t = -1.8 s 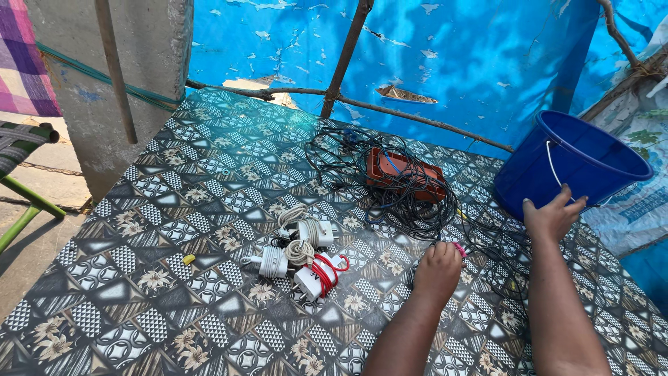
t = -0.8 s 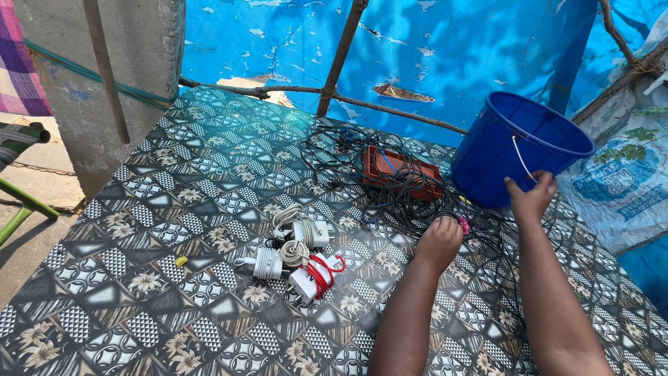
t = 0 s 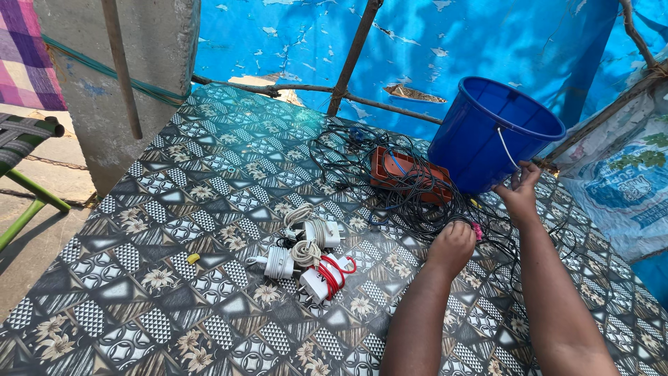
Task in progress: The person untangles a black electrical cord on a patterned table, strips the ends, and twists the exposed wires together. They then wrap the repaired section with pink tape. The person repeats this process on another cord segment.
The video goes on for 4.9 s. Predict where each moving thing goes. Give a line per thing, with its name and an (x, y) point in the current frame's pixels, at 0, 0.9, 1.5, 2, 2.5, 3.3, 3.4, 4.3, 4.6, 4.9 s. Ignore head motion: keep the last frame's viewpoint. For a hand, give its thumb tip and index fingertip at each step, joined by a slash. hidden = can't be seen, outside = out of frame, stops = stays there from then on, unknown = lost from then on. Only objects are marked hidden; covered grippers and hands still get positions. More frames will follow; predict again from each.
black cord with pink end: (497, 249) (487, 251) (479, 264) (469, 267) (471, 270) (474, 270) (476, 271) (467, 271) stops
left hand: (467, 240)/(465, 233) (461, 249)/(457, 246) (458, 265)/(448, 268) (445, 259)/(434, 263) (447, 261)/(439, 268) (440, 271)/(434, 267) (437, 269)/(433, 266) (441, 263)/(430, 265) stops
right hand: (493, 185)/(520, 159) (473, 215)/(475, 206) (477, 258)/(471, 247) (458, 264)/(452, 251) (461, 267)/(460, 241) (482, 255)/(475, 243) (492, 254)/(485, 243) (452, 277)/(456, 261) stops

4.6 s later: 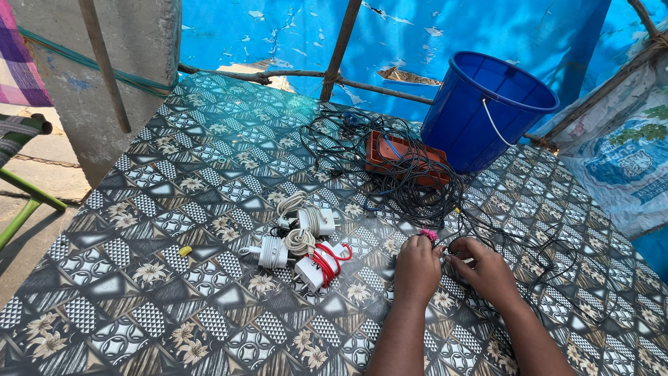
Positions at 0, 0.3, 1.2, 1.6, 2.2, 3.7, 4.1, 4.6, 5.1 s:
black cord with pink end: (466, 255) (465, 254) (459, 255) (437, 255) (438, 257) (443, 254) (446, 252) stops
left hand: (440, 246)/(428, 250) (439, 246)/(428, 250) (431, 245)/(421, 249) (399, 242)/(389, 251) (399, 242)/(389, 253) (409, 238)/(398, 243) stops
right hand: (450, 260)/(454, 247) (451, 260)/(454, 247) (443, 256)/(445, 247) (410, 252)/(413, 246) (410, 253)/(413, 248) (417, 251)/(421, 246) (422, 248)/(426, 243) (429, 252)/(430, 243) (438, 255)/(430, 239)

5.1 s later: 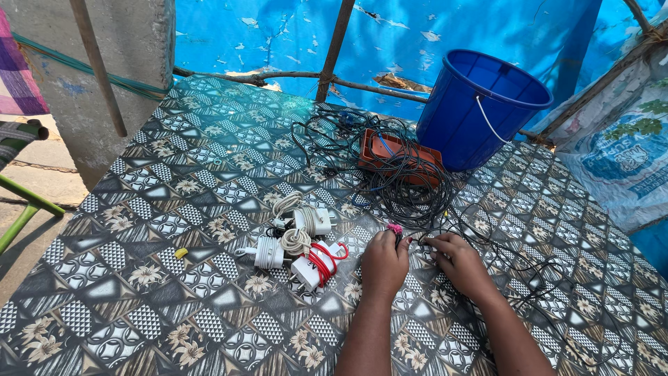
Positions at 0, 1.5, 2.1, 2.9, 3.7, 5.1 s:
black cord with pink end: (444, 254) (444, 256) (440, 259) (453, 266) (454, 266) (469, 259)
left hand: (407, 238)/(394, 247) (414, 242)/(399, 249) (422, 252)/(403, 249) (408, 247)/(400, 249) (413, 243)/(396, 243) (404, 231)/(399, 248)
right hand: (433, 255)/(425, 239) (433, 249)/(434, 238) (425, 264)/(424, 246) (461, 236)/(461, 227) (450, 244)/(446, 237) (505, 220)/(484, 223)

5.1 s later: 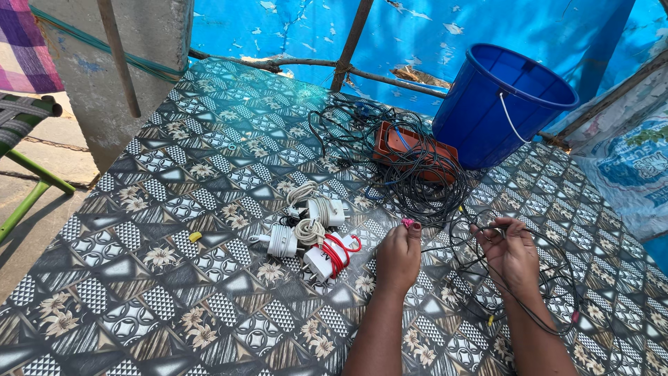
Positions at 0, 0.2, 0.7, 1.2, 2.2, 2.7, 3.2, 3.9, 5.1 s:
black cord with pink end: (482, 257) (483, 258) (486, 249) (467, 264) (465, 272) (462, 279) (464, 277) (464, 276) (457, 268)
left hand: (417, 225)/(410, 242) (415, 222)/(407, 236) (431, 238)/(412, 239) (418, 231)/(405, 237) (422, 235)/(409, 241) (424, 233)/(410, 238) (429, 238)/(415, 243) (422, 231)/(412, 239) (419, 233)/(410, 238)
right hand: (522, 220)/(500, 221) (527, 220)/(506, 226) (521, 219)/(499, 214) (500, 243)/(492, 243) (503, 231)/(496, 222) (439, 266)/(443, 247) (454, 242)/(459, 241) (475, 244)/(463, 230) (474, 247)/(457, 253)

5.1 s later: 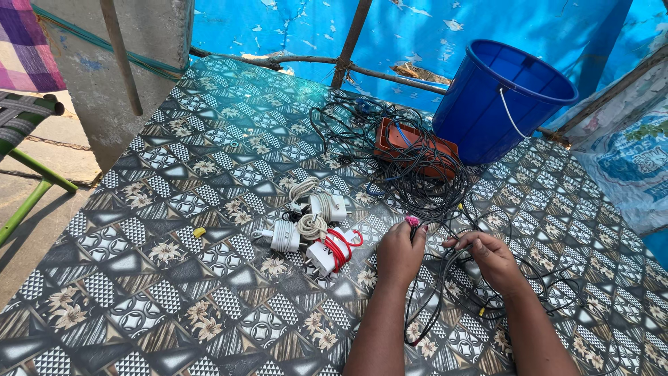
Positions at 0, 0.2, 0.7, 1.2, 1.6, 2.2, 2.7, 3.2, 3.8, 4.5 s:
black cord with pink end: (459, 263) (455, 263) (431, 263) (433, 263) (432, 264) (468, 257) (468, 252) (463, 244) (467, 253) (474, 254)
left hand: (421, 229)/(412, 234) (419, 227)/(410, 232) (397, 227)/(386, 239) (399, 231)/(387, 240) (399, 231)/(388, 240) (440, 223)/(428, 226) (436, 219)/(427, 226) (437, 215)/(426, 221) (440, 220)/(428, 226) (441, 224)/(431, 223)
right hand: (476, 242)/(459, 248) (469, 242)/(452, 250) (439, 244)/(424, 249) (441, 250)/(428, 256) (437, 250)/(425, 254) (468, 233)/(461, 236) (483, 216)/(488, 211) (481, 201)/(484, 197) (472, 192)/(497, 182) (485, 145)/(528, 136)

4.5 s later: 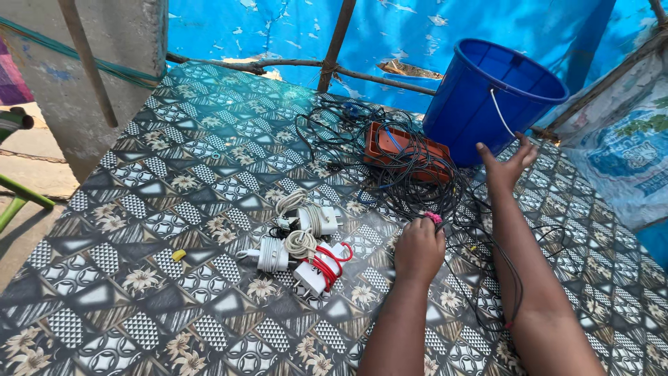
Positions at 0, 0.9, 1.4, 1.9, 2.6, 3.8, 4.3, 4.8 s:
blue plastic bucket: (491, 103) (438, 86) (442, 86) (453, 89) (464, 92) stops
black cord with pink end: (478, 261) (475, 246) stops
right hand: (479, 145)/(522, 132) (462, 112)/(467, 117) (459, 109)/(474, 115) (468, 111)/(486, 116) (475, 111)/(496, 116) (447, 156)/(489, 137) (444, 159)/(482, 136) (475, 146)/(494, 138)

